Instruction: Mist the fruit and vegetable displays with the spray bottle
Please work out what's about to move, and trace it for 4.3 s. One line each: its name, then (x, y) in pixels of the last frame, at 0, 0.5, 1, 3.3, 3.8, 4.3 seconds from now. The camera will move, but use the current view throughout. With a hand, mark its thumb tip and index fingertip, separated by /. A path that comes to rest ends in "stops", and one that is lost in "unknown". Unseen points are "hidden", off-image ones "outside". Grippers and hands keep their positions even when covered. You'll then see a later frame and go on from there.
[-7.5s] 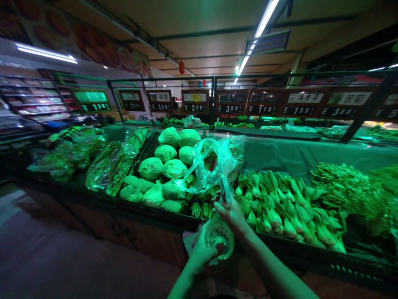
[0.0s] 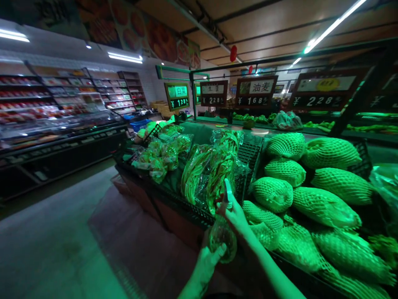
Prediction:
clear plastic spray bottle: (223, 233) (214, 236) (228, 254) (143, 182) (124, 177) (134, 170)
left hand: (223, 243)/(216, 226) (213, 244)/(209, 232) (222, 269)/(223, 253) (131, 186)/(146, 185) (120, 180)/(127, 184) (127, 171)/(139, 171)
right hand: (216, 204)/(217, 196) (210, 207)/(214, 204) (231, 223)/(245, 211) (149, 170)/(161, 169) (120, 164)/(126, 163) (138, 156)/(146, 157)

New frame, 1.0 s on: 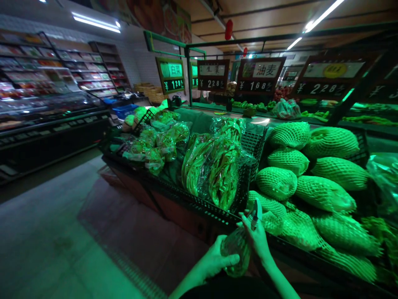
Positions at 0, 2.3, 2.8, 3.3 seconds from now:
clear plastic spray bottle: (239, 244) (139, 176) (115, 170) (127, 162)
left hand: (237, 260)/(232, 242) (126, 181)/(142, 178) (111, 174)/(120, 178) (118, 164)/(131, 164)
right hand: (241, 215)/(252, 201) (144, 163)/(157, 161) (109, 156)/(116, 155) (130, 146)/(139, 147)

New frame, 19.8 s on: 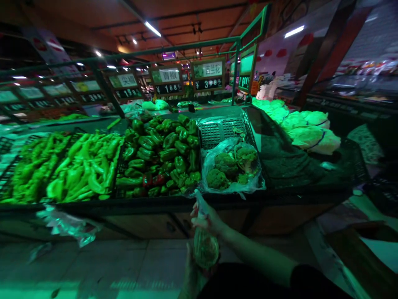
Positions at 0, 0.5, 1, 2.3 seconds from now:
clear plastic spray bottle: (205, 238) (234, 232) (248, 237) hidden
left hand: (202, 238)/(212, 236) (230, 230)/(238, 233) (235, 227)/(246, 234) unknown
right hand: (191, 223)/(195, 211) (232, 208)/(236, 204) (252, 214)/(256, 209) unknown

